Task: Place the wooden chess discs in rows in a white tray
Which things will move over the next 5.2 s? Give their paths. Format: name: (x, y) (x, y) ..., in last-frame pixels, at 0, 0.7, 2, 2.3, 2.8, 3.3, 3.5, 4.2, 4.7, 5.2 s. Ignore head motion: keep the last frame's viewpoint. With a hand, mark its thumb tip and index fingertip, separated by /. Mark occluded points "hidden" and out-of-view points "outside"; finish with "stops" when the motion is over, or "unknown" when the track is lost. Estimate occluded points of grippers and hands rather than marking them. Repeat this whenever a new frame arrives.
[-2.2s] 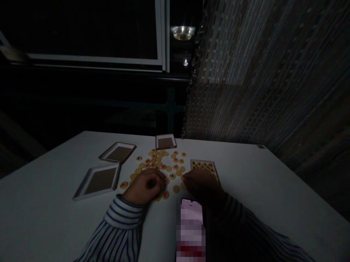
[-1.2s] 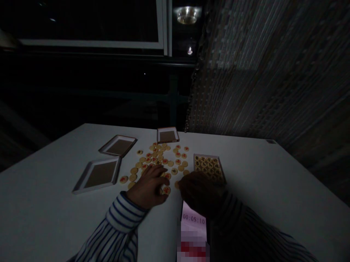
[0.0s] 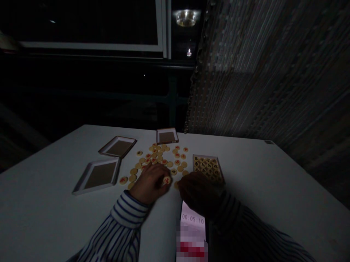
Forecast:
wooden chess disc with red character: (167, 180) (170, 174) (201, 166) (204, 173) (207, 175) (208, 173) stops
left hand: (166, 184)/(171, 178) (170, 177)/(170, 171) (203, 169)/(202, 162) (203, 176)/(204, 168) (206, 178)/(207, 170) (207, 178)/(206, 170) (207, 177)/(206, 170) (206, 175)/(206, 170) (207, 175)/(208, 171) (204, 175)/(206, 169)
right hand: (182, 189)/(181, 190) (189, 181)/(189, 184) (218, 171)/(214, 171) (214, 173)/(210, 174) (211, 176)/(206, 173) (211, 175)/(208, 172) stops

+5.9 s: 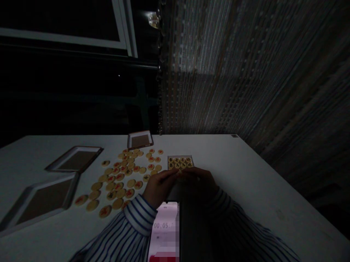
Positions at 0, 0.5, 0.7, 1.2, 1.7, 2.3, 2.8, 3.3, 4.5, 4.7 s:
wooden chess disc with red character: (179, 172) (179, 173) (179, 172) (179, 172) (180, 172) (180, 172) (179, 172) (179, 173) (192, 167) (193, 169)
left hand: (177, 176)/(180, 171) (179, 179)/(180, 170) (179, 178)/(179, 170) (179, 178)/(177, 171) (178, 177)/(179, 170) (176, 175)/(177, 170) (177, 175)/(178, 171) (177, 175)/(179, 172) (174, 182)/(176, 180) (173, 182)/(175, 180)
right hand: (184, 175)/(181, 172) (183, 175)/(180, 173) (183, 175)/(181, 173) (183, 175)/(181, 173) (184, 174)/(182, 172) (183, 175)/(180, 172) (182, 177)/(179, 171) (178, 178)/(178, 177) (193, 170)/(193, 165) (194, 172)/(194, 166)

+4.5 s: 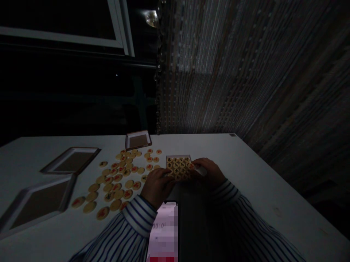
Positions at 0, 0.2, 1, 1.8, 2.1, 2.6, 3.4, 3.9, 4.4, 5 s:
wooden chess disc with red character: (191, 167) (192, 168) (192, 173) (192, 174) (192, 174) (192, 175) stops
right hand: (192, 170)/(192, 165) (192, 171)/(192, 166) (193, 177)/(192, 171) (193, 177)/(191, 171) (193, 177)/(191, 172) (193, 178)/(191, 173) (194, 178)/(192, 173) (194, 178)/(192, 173) (193, 178)/(192, 174) (201, 164)/(197, 164)

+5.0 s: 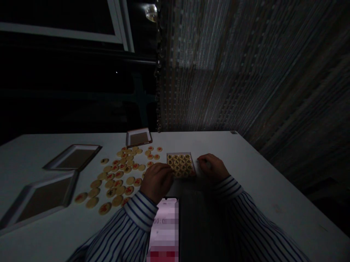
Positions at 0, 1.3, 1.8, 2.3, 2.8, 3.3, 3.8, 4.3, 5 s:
wooden chess disc with red character: (105, 208) (105, 208) (105, 208) (105, 208) (111, 208) (111, 209) (104, 202) (103, 199) (115, 193)
left hand: (171, 174)/(174, 171) (115, 169)/(118, 168) (124, 187)/(124, 188) (127, 204)/(128, 194) (126, 208)/(128, 196) (126, 209)/(128, 197) (124, 198)/(127, 190) (127, 192)/(129, 185) (133, 189)/(134, 181)
right hand: (202, 162)/(198, 161) (193, 163)/(191, 163) (154, 176)/(154, 177) (143, 189)/(148, 192) (143, 190)/(148, 194) (144, 191)/(148, 194) (143, 190)/(148, 194) (143, 190)/(147, 193) (156, 185)/(157, 187)

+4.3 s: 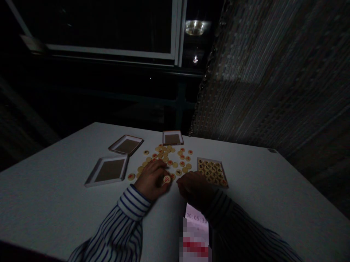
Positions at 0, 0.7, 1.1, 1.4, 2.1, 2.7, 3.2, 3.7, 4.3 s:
wooden chess disc with red character: (167, 180) (172, 178) (177, 178) (183, 172) (195, 173) (198, 178) stops
left hand: (167, 182)/(169, 177) (171, 181)/(172, 174) (178, 182)/(179, 177) (183, 176)/(185, 171) (194, 176)/(194, 170) (198, 182)/(197, 175) (198, 182)/(198, 174) (200, 181)/(198, 174) (201, 181)/(198, 174)
right hand: (180, 185)/(181, 188) (191, 183)/(191, 186) (196, 182)/(196, 187) (198, 181)/(196, 183) (204, 175)/(202, 181) (202, 176)/(199, 177) (203, 176)/(201, 175) stops

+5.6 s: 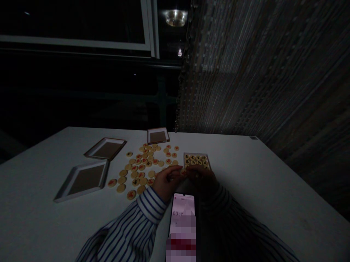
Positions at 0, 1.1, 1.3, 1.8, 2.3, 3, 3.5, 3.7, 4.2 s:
wooden chess disc with red character: (184, 171) (183, 172) (183, 172) (184, 172) (184, 173) (183, 173) (184, 167) (191, 164) (203, 164)
left hand: (186, 178)/(183, 169) (182, 174)/(182, 169) stops
right hand: (187, 172)/(186, 171) (188, 172)/(185, 171) (188, 172)/(185, 170) (187, 173)/(185, 170) (187, 173)/(185, 172) (184, 176)/(181, 171) (184, 171)/(185, 165) (192, 169)/(191, 161) (204, 168)/(203, 161)

